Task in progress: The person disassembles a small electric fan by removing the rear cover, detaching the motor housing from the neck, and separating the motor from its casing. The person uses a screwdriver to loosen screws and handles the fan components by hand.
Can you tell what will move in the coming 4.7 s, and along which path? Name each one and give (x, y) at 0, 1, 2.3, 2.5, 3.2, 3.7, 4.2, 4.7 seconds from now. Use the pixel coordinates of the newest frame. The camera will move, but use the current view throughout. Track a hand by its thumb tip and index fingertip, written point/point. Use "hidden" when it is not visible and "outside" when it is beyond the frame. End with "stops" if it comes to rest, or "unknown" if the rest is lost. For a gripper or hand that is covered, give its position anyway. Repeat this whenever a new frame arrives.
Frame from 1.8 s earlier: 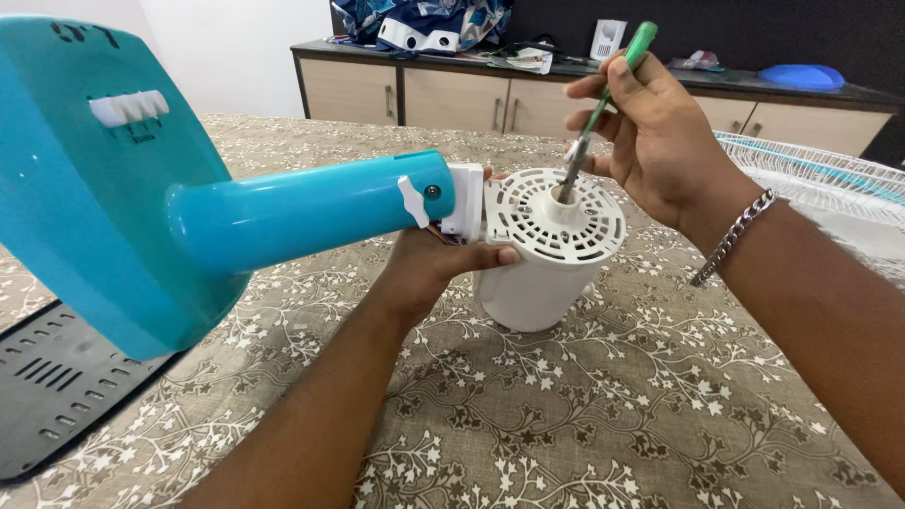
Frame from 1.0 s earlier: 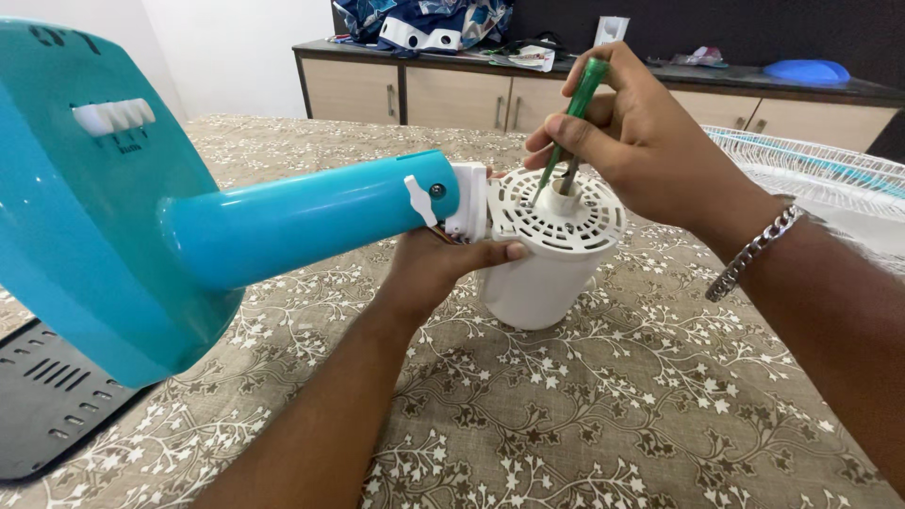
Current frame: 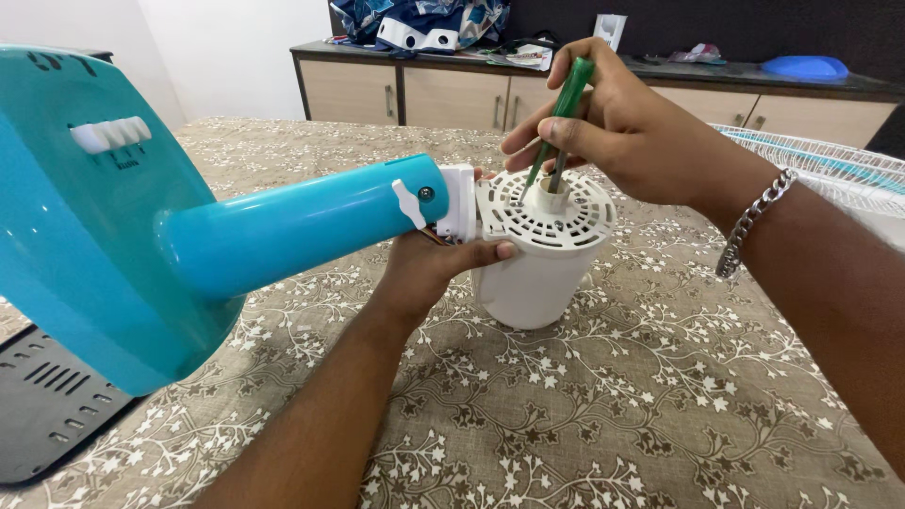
green screwdriver: (557, 119) (516, 129) (525, 119) (501, 125) (505, 134) (524, 135) (552, 167) (542, 165)
left hand: (510, 249)/(484, 185) (495, 250)/(471, 181) (489, 245)/(467, 175) (468, 224)/(460, 179) (485, 229)/(465, 182) (495, 252)/(466, 179) (496, 285)/(486, 199) (485, 275)/(469, 187)
right hand: (555, 122)/(550, 78) (507, 93)/(483, 64) (556, 85)/(524, 55) (514, 89)/(492, 60) (505, 110)/(495, 70) (522, 104)/(511, 65) (555, 152)/(546, 100) (542, 143)/(527, 94)

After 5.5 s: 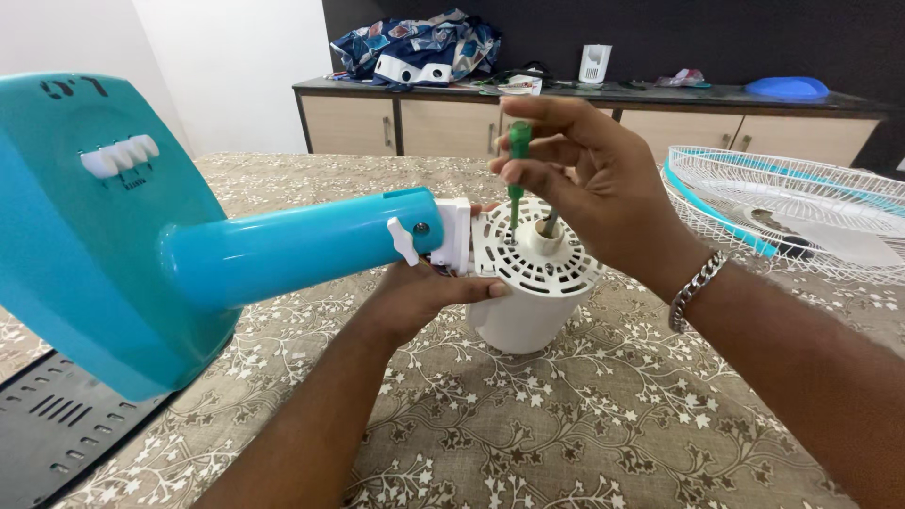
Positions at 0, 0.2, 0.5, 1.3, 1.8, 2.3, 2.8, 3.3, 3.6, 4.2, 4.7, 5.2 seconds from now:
teal table fan with white motor housing: (269, 252) (268, 254) (279, 241) (292, 199) (310, 210) (323, 179) (395, 129) (375, 203) (361, 242) (370, 215) (359, 213) (360, 216)
green screwdriver: (516, 177) (572, 137) (690, 162) (686, 294) stops
left hand: (499, 292)/(482, 218) (501, 292)/(486, 215) (504, 271)/(480, 208) (511, 215)/(490, 212) (418, 184)/(406, 182) (443, 167)/(427, 165) (502, 149)/(486, 141) (409, 189)/(408, 181) (365, 230)/(405, 209) (395, 197)/(456, 262) (400, 228)/(390, 175) (413, 224)/(398, 152)
right hand: (512, 175)/(502, 109) (585, 91)/(574, 67) (672, 169)/(674, 142) (543, 285)/(583, 216) (516, 262)/(561, 221) (529, 247)/(554, 216) (554, 225)/(555, 217) (553, 231)/(590, 183) (547, 247)/(607, 155) (557, 223)/(646, 113) (538, 123)/(554, 11) (552, 178)/(601, 65)

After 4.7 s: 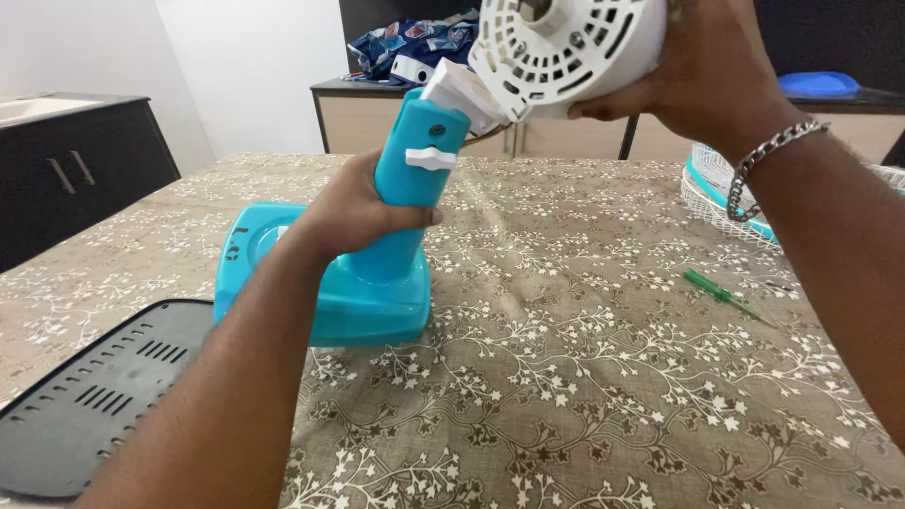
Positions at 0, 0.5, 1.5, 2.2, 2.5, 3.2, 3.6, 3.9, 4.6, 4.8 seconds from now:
teal table fan with white motor housing: (399, 205) (398, 209) (426, 235) (422, 179) (436, 145) (495, 127) (531, 174) (601, 214) (642, 201) (632, 219)
left hand: (439, 220)/(429, 169) (452, 217)/(436, 146) (260, 149)/(267, 143) (280, 182)/(343, 153) (298, 143)/(346, 130) (376, 64)/(373, 43) (468, 105)/(449, 80) (542, 151)/(518, 112) (500, 161)/(519, 167) (494, 154)/(515, 160)
right hand: (581, 118)/(604, 3) (590, 173)/(647, 58) (599, 244)/(634, 188) (587, 166)/(594, 159) (580, 177)/(620, 160) (566, 142)/(523, 162) (708, 122)/(573, 115) (693, 180)/(658, 164) (750, 247)/(657, 219) (773, 282)/(692, 232)

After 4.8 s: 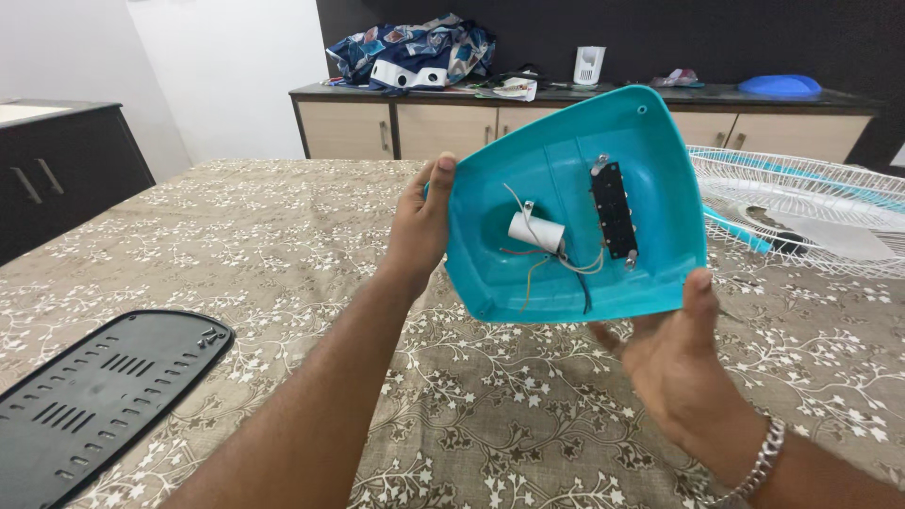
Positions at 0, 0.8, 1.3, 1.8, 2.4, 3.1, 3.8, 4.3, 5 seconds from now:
teal table fan with white motor housing: (573, 219) (536, 257) (481, 245) (467, 234) stops
black slotted base plate: (96, 393) (96, 393) (96, 393) (96, 393) (139, 409) (316, 424) (325, 421) (325, 421) (340, 428)
bunch of small screws: (209, 335) (209, 335) (209, 335) (209, 335) (226, 345) hidden hidden hidden hidden
left hand: (447, 158)/(470, 164) (434, 189)/(453, 204) (387, 182)/(412, 198) (120, 334)/(81, 304) (138, 347)/(140, 344) (368, 370)/(360, 345) (425, 413)/(400, 379) (422, 405)/(420, 386) (388, 372)/(381, 369)
right hand: (704, 275)/(638, 229) (673, 218)/(627, 244) (605, 202)/(576, 244) (609, 203)/(624, 196) (415, 358)/(426, 350) (428, 401)/(417, 394) (432, 397)/(426, 380) (436, 395)/(436, 381) (438, 422)/(429, 393)

